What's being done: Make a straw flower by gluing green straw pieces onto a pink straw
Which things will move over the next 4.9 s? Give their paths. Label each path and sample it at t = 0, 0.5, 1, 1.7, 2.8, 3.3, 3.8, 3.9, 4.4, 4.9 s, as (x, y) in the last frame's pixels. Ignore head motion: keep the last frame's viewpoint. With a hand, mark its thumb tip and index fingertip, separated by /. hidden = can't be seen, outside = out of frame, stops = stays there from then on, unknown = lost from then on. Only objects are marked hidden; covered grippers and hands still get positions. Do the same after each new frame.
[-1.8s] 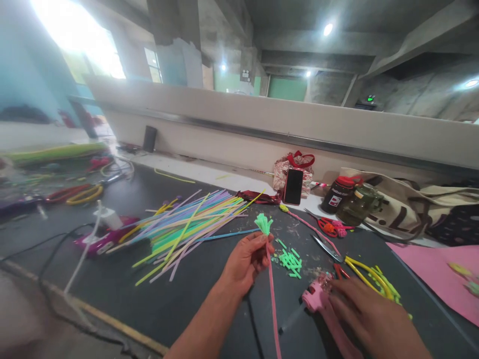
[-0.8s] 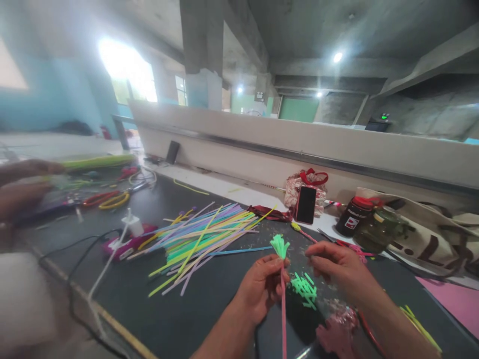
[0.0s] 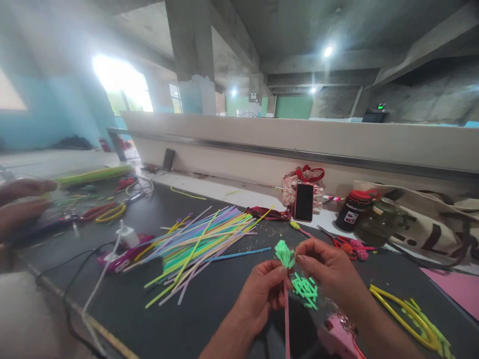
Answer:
pink straw with green flower head: (286, 292) (286, 293) (287, 294) (283, 290) (283, 299) (273, 286) (289, 310) (293, 309) (292, 314) (285, 299)
left hand: (288, 267)/(289, 275) (288, 266)/(288, 275) (289, 265)/(286, 277) (284, 263)/(282, 267) (290, 276)/(290, 283) (280, 264)/(274, 271) (299, 282)/(294, 289) (294, 274)/(297, 290) (300, 284)/(301, 299) (291, 272)/(288, 277)
right hand: (296, 258)/(298, 261) (295, 257)/(295, 260) (294, 259)/(291, 262) (294, 263)/(291, 254) (290, 277)/(289, 271) (293, 259)/(292, 268) (298, 264)/(289, 247) (298, 264)/(290, 248) (294, 272)/(286, 253) (307, 250)/(302, 243)

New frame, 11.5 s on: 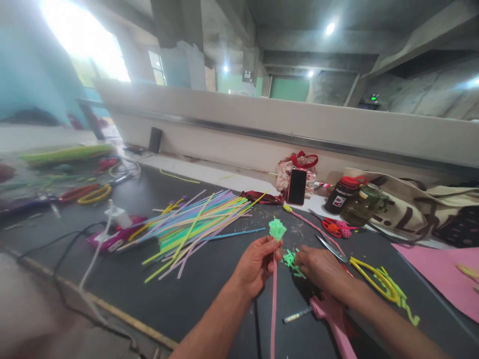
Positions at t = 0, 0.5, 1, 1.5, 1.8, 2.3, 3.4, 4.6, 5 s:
pink straw with green flower head: (275, 268) (275, 264) (276, 265) (276, 264) (276, 265) (273, 265) (271, 266) (289, 284) (288, 286)
short green straw piece: hidden (296, 237) (285, 236) hidden hidden hidden hidden hidden hidden
left hand: (280, 242)/(282, 246) (279, 241)/(281, 244) (280, 241)/(279, 244) (281, 241)/(279, 245) (281, 242)/(280, 247) (279, 245)/(279, 246) (280, 246)/(281, 250) (294, 262)/(293, 276) (296, 264)/(290, 274)
right hand: (304, 265)/(302, 271) (298, 236)/(295, 233) (289, 237)/(288, 236) (288, 238)/(286, 239) (287, 237)/(284, 239) (285, 249)/(288, 237) (279, 256)/(278, 241) (298, 244)/(288, 246) (297, 247)/(287, 250)

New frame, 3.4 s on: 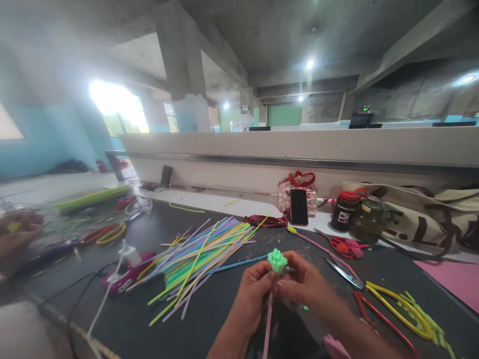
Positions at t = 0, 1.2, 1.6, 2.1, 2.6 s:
pink straw with green flower head: (271, 297) (291, 317) (289, 320) (285, 310) (284, 314)
left hand: (279, 274)/(281, 278) (295, 290)/(296, 307) (297, 293)/(293, 305) (288, 280)/(287, 290) (295, 290)/(294, 299)
right hand: (277, 285)/(278, 269) (295, 270)/(285, 273) (293, 273)/(284, 278) (305, 253)/(291, 251) (302, 300)/(287, 279)

